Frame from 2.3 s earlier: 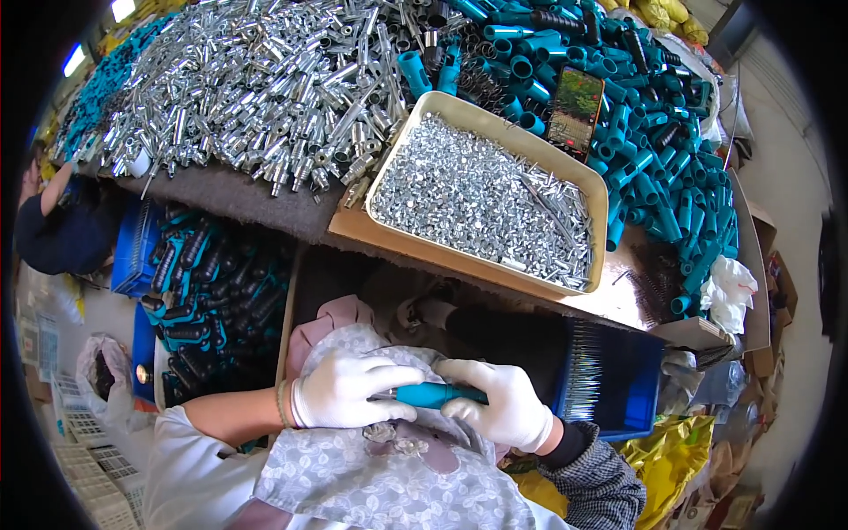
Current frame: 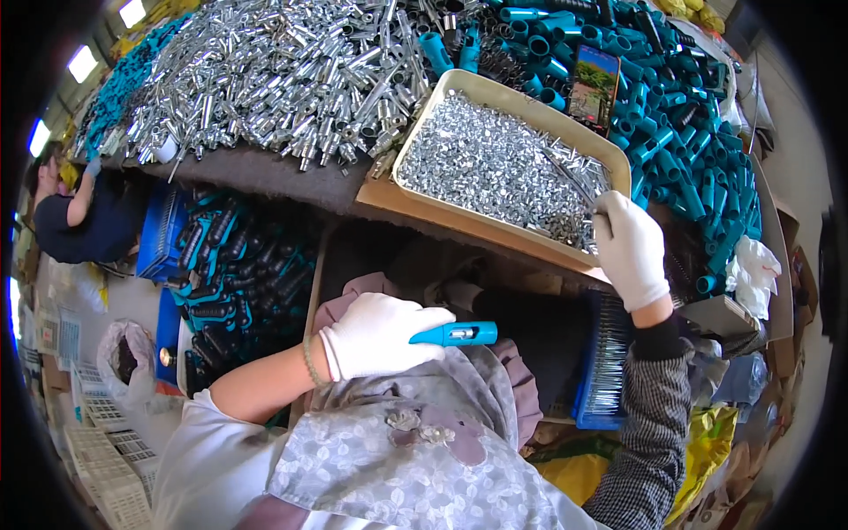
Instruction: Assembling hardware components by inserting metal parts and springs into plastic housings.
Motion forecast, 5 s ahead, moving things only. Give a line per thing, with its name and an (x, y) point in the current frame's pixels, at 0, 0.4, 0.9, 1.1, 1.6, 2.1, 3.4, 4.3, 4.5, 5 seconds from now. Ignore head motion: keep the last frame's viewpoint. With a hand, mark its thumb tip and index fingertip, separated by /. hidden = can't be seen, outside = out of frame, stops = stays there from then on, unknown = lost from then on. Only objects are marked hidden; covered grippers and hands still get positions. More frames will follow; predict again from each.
teal slotted housing with metal core: (450, 334) (448, 330) (450, 344) (446, 333) (439, 300) (444, 321) (456, 299) (443, 276) (459, 284) (370, 220)
left hand: (449, 354)/(454, 323) (445, 347)/(444, 320) (435, 366)/(448, 328) (428, 354)/(445, 316) (426, 326)/(428, 282) (424, 321)/(457, 274) (433, 330)/(442, 293) (422, 307)/(433, 271) (436, 315)/(451, 283) (349, 236)/(385, 224)
right hand: (596, 220)/(595, 213) (474, 336)/(476, 329) (462, 351)/(466, 340) (440, 343)/(452, 324) (541, 201)/(548, 199) (454, 309)/(465, 303) (558, 199)/(558, 194) (443, 290)/(455, 288) (451, 294)/(464, 265) (468, 36)/(465, 33)

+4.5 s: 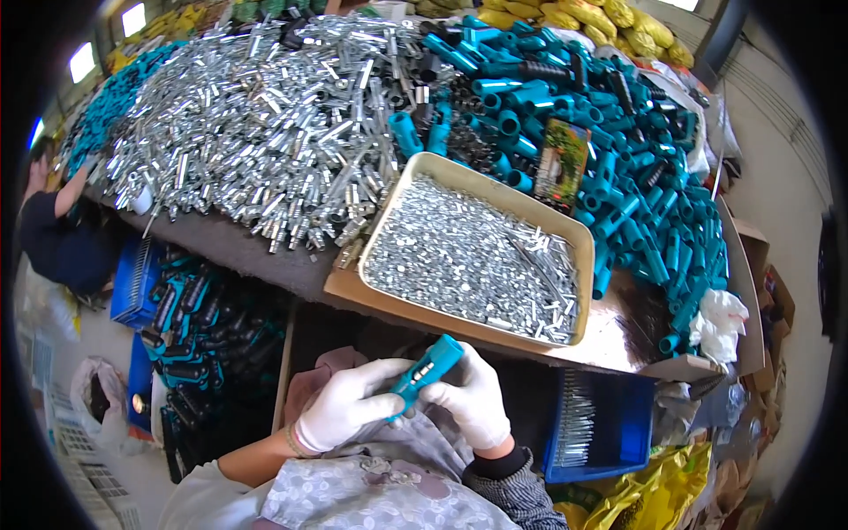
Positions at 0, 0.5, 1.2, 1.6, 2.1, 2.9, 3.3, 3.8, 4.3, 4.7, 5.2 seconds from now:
teal slotted housing with metal core: (424, 374) (339, 317) (353, 326) (421, 396) (431, 417) (435, 413) (435, 415) (429, 419) (436, 423) (422, 412) (432, 417)
black grip sleeve: hidden hidden (423, 120) (484, 379) (484, 384) (488, 371) (463, 388) (445, 399) (453, 407) (437, 396) (446, 402)
left hand: (403, 403)/(416, 370) (321, 336)/(353, 317) (337, 346)/(358, 328) (395, 417)/(408, 391) (416, 425)/(431, 407) (425, 417)/(435, 404) (436, 403)/(446, 384) (451, 423)/(433, 425) (453, 430)/(437, 428) (443, 421)/(427, 422) (449, 426)/(435, 423)
right hand: (417, 385)/(429, 354) (439, 119)/(437, 115) (437, 127)/(433, 113) (473, 400)/(485, 364) (504, 391)/(505, 341) (500, 369)/(503, 336) (474, 399)/(474, 358) (625, 333)/(626, 327) (617, 317)/(645, 304) (598, 307)/(613, 288) (609, 304)/(619, 298)

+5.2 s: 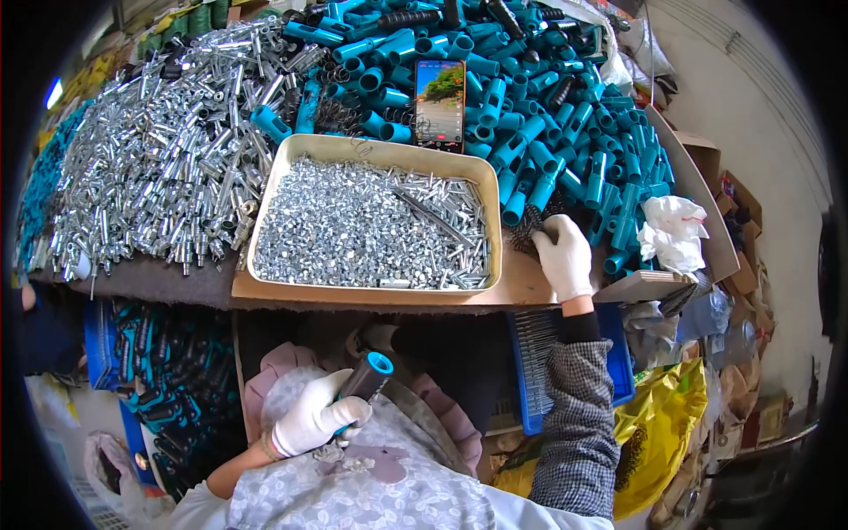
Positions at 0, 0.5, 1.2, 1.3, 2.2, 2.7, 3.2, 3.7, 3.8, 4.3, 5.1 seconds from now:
teal slotted housing with metal core: (355, 397) (329, 376) (270, 346) (267, 347) (316, 412) (290, 432) (303, 411) (288, 389) (310, 434) (300, 395) hidden
black grip sleeve: (366, 379) (352, 364) (289, 331) (285, 331) (342, 402) (326, 426) (331, 407) (313, 377) (340, 433) (321, 383) (309, 395)
short dark coil spring: (537, 233) (390, 351) hidden hidden hidden hidden hidden hidden hidden hidden hidden
teal and black pistol handle: (400, 21) (400, 21) (407, 25) (409, 27) (421, 344) (409, 375) (415, 415) (375, 359) (421, 414) (375, 365) (378, 388)
left hand: (369, 404)/(365, 403) (358, 398)/(345, 352) (300, 364)/(284, 316) (297, 365)/(283, 316) (347, 430)/(333, 388) (317, 442)/(321, 436) (321, 431)/(314, 394) (309, 404)/(304, 382) (317, 424)/(318, 398) (320, 401)/(313, 384) (336, 407)/(321, 389)
right hand: (537, 234)/(547, 225) (405, 349)/(397, 337) (421, 17)/(416, 11) (433, 16)/(430, 9) (446, 341)/(388, 345) (388, 428)/(353, 427) (383, 404)/(362, 387) (418, 378)/(399, 360) (439, 348)/(411, 326) (388, 384)/(371, 362) (408, 370)/(385, 352)

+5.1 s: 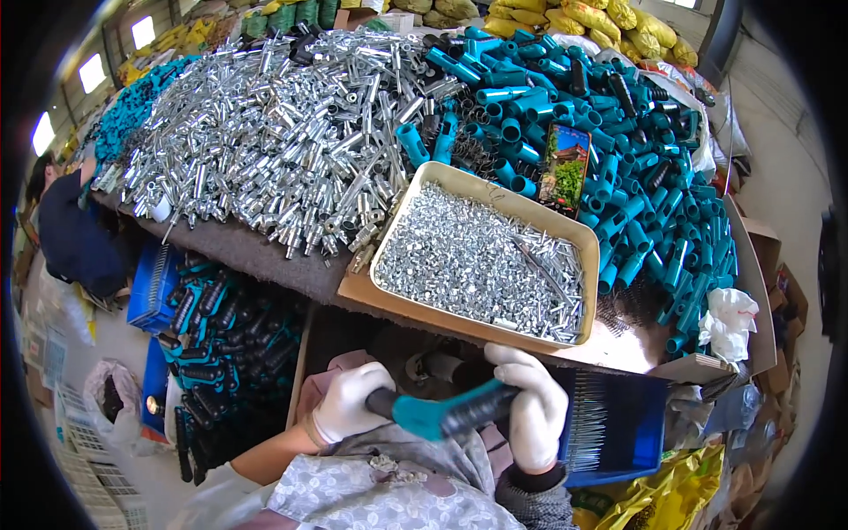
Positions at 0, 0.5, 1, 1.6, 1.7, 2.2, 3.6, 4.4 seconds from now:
teal slotted housing with metal core: hidden hidden (444, 364) (439, 385) (430, 389) (432, 417) stops
black grip sleeve: (383, 403) (372, 382) (451, 406) hidden hidden hidden hidden hidden
teal and black pistol handle: (458, 412) (445, 385) (455, 433) (490, 409) (493, 409) (489, 421) (510, 422) (529, 416)
chrome nozzle fitting: hidden hidden hidden (376, 318) (379, 346) (387, 391) stops
left hand: (406, 419)/(397, 400) (383, 385)/(379, 374) (358, 299)/(355, 272) (378, 313)/(382, 300) (380, 341)/(384, 332) (378, 402)/(389, 402) (383, 406)/(392, 386) (389, 415)/(388, 386)
right hand: (506, 400)/(495, 381) (456, 432)/(465, 358) (428, 392)/(423, 379) (413, 387)/(420, 343) (406, 391)/(414, 347) (408, 421)/(404, 396) (411, 425)/(413, 393) (404, 424)/(415, 402)

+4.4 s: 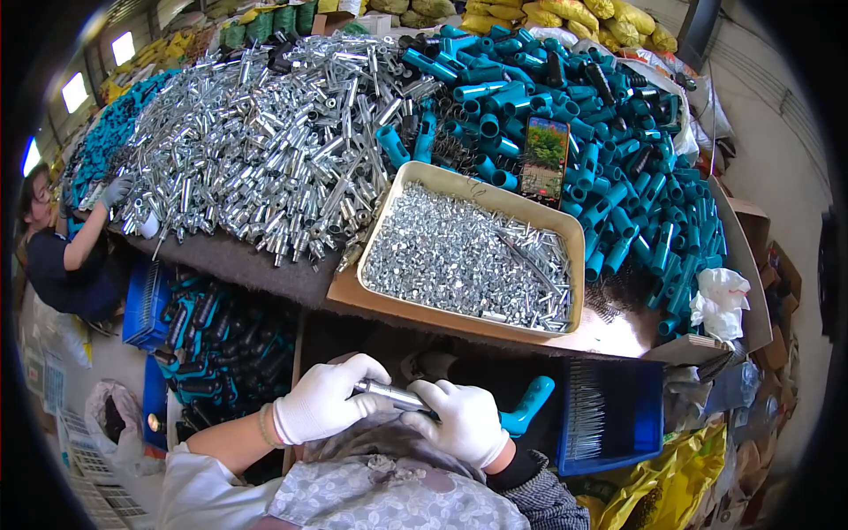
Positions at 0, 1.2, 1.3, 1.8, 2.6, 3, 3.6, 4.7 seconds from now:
teal slotted housing with metal core: (431, 413) hidden hidden (413, 376) hidden hidden hidden (334, 362)
teal and black pistol handle: (526, 408) hidden hidden (384, 405) (401, 395) (419, 394) hidden (269, 353)
chrome nozzle fitting: (378, 390) (397, 425) (390, 390) hidden hidden hidden hidden hidden
left hand: (387, 415)/(384, 386) (386, 448)/(391, 437) (381, 432)/(384, 379) (393, 427)/(403, 389) (406, 411)/(404, 382) (423, 406)/(419, 380) (425, 393)/(420, 383) (272, 391)/(265, 353)
right hand: (402, 423)/(413, 400) (423, 441)/(416, 445) (428, 426)/(420, 421) (441, 350)/(438, 353) unknown

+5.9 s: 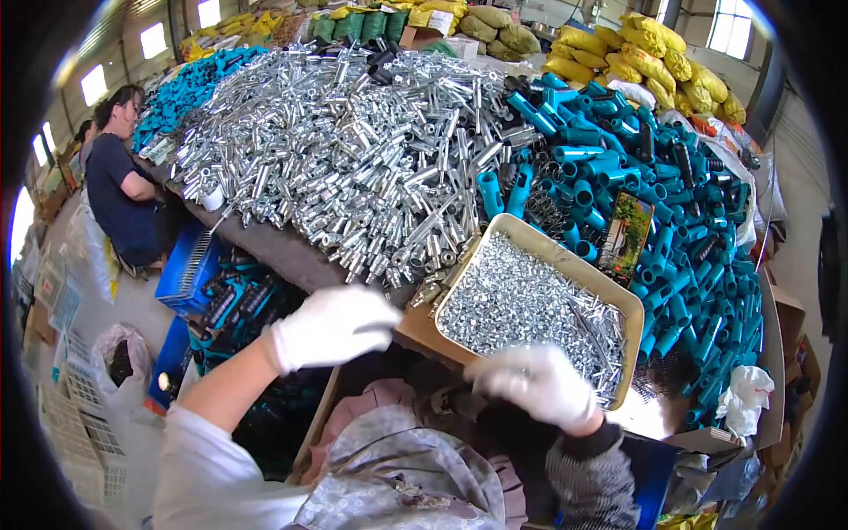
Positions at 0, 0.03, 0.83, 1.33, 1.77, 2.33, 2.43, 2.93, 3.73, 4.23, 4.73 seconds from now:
slotted metal tube: hidden hidden (341, 243) (401, 401) (459, 436) (432, 424) (429, 416) (443, 405) (472, 462) (472, 461) (474, 453)
metal plunger with thin rod: hidden hidden (432, 203) (407, 393) (459, 434) (422, 416) (414, 404) (424, 391) hidden hidden hidden
long dark coil spring: hidden hidden hidden hidden hidden (582, 235) (600, 254) (614, 336) hidden hidden hidden
left hand: (380, 351)/(386, 336) (395, 320)/(401, 305) (333, 228)/(343, 224) (398, 399)/(398, 378) (459, 457)/(490, 399) (437, 436)/(449, 382) (430, 428)/(441, 373) (434, 403)/(427, 347) (459, 474)/(478, 450) (451, 465)/(463, 449) (454, 461)/(467, 445)
right hand: (488, 392)/(474, 384) (495, 356)/(483, 347) (428, 171)/(428, 170) (426, 419)/(433, 398) (470, 443)/(476, 425) (584, 238)/(588, 230) (605, 257)/(607, 247) (609, 352)/(606, 332) (500, 457)/(475, 460) (602, 477)/(599, 476) (577, 501)/(577, 497)

